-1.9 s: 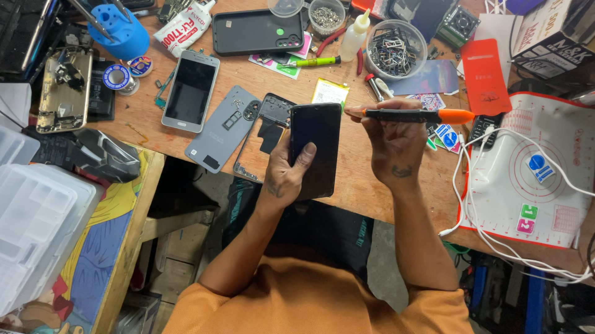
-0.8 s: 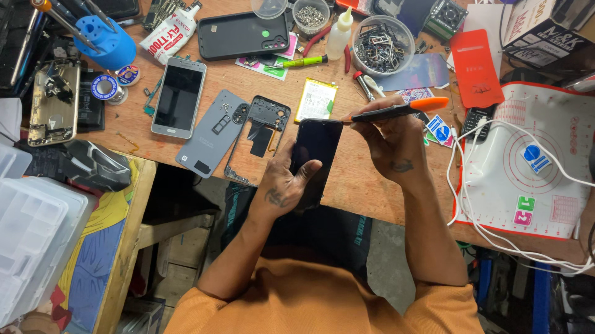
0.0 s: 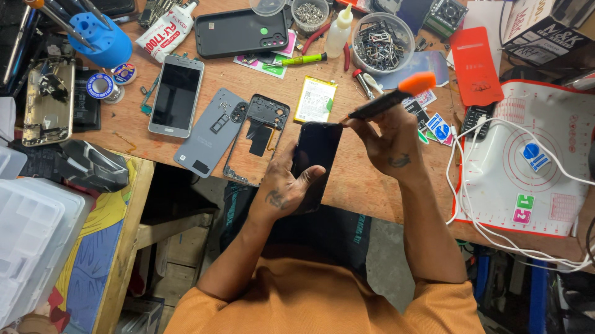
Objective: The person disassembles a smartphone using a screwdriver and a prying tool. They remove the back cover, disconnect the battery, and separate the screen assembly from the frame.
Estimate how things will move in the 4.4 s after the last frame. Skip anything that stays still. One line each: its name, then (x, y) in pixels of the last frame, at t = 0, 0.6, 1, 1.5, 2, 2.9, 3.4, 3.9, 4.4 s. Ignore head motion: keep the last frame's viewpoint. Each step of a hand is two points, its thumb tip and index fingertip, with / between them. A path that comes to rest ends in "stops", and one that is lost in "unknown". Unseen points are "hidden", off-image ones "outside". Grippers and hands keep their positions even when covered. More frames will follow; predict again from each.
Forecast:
black smartphone screen assembly: (315, 167) (324, 169) (323, 167) (324, 170) (320, 181) (317, 179) stops
black and orange utility knife: (390, 98) (397, 81) (395, 88) (382, 81) (362, 98) (351, 102) stops
small squeeze bottle with yellow nozzle: (338, 33) (338, 33) (338, 33) (338, 33) (338, 33) (338, 33) (353, 52) (384, 127) (386, 129)
left hand: (327, 169)/(308, 137) (332, 167)/(326, 148) (331, 162)/(324, 143) (330, 158)/(327, 141) (325, 161)/(325, 153) (322, 162)/(321, 148) (322, 159)/(320, 142) stops
right hand: (352, 123)/(354, 114) (362, 125)/(364, 105) (360, 127)/(362, 114) (360, 117)/(357, 102) (347, 132)/(349, 112) (341, 51)/(361, 20) (342, 61)/(359, 46) (386, 136)/(386, 112) (396, 140)/(386, 114)

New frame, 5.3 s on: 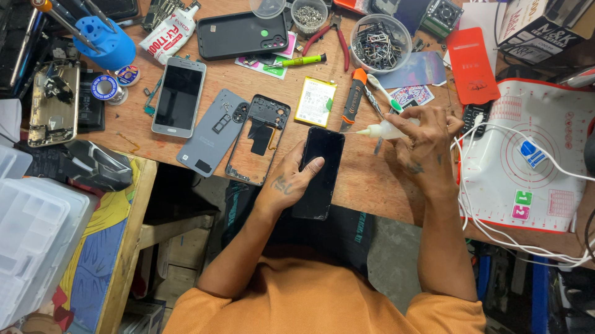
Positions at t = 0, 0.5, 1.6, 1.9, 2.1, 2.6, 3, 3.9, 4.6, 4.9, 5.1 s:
black and orange utility knife: (353, 97) (353, 97) (353, 97) (353, 97) (353, 97) (353, 97) (353, 97) (424, 118) (406, 122) (401, 121) (400, 110)
small squeeze bottle with yellow nozzle: (386, 130) (389, 134) (392, 139) (390, 104) (364, 63) (341, 60) stops
left hand: (325, 158)/(322, 143) (325, 157)/(322, 144) (325, 156)/(323, 142) (324, 157)/(322, 146) (324, 158)/(320, 140) (323, 160)/(320, 141) (324, 159)/(320, 140) (327, 163)/(325, 147) (330, 161)/(325, 145) (338, 168)/(322, 144) (340, 169)/(324, 143)
right hand: (394, 138)/(387, 115) (399, 142)/(390, 119) (396, 152)/(395, 126) (377, 117)/(397, 96) (352, 74)/(375, 53) (325, 68)/(348, 56) (358, 90)/(374, 86) (378, 133)/(383, 121) (365, 140)/(371, 126) stops

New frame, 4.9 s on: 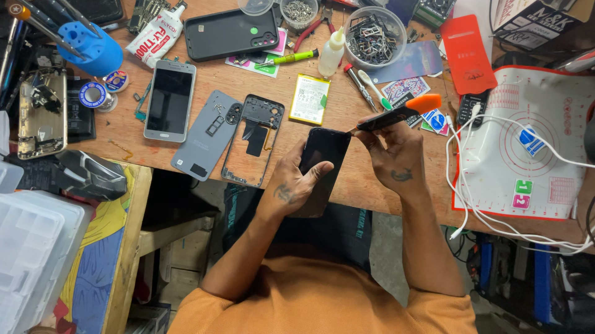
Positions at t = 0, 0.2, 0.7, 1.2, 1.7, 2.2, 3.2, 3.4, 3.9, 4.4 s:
black smartphone screen assembly: (321, 172) (320, 172) (331, 158) (338, 152) (331, 157) (327, 164) stops
black and orange utility knife: (397, 114) (396, 103) (399, 74) (392, 71) (381, 76) (377, 80) (366, 86) (368, 84) (368, 84) (374, 85)
left hand: (334, 166)/(317, 141) (337, 166)/(319, 139) (341, 153)/(337, 132) (351, 140)/(344, 121) (360, 154)/(319, 111) (352, 154)/(320, 118) (349, 149)/(339, 121) (348, 146)/(338, 117) stops
right hand: (360, 134)/(364, 123) (359, 132)/(364, 121) (369, 114)/(378, 76) (369, 106)/(376, 71) (360, 108)/(366, 79) (353, 117)/(363, 87) (350, 114)/(355, 94) (350, 113)/(354, 89) stops

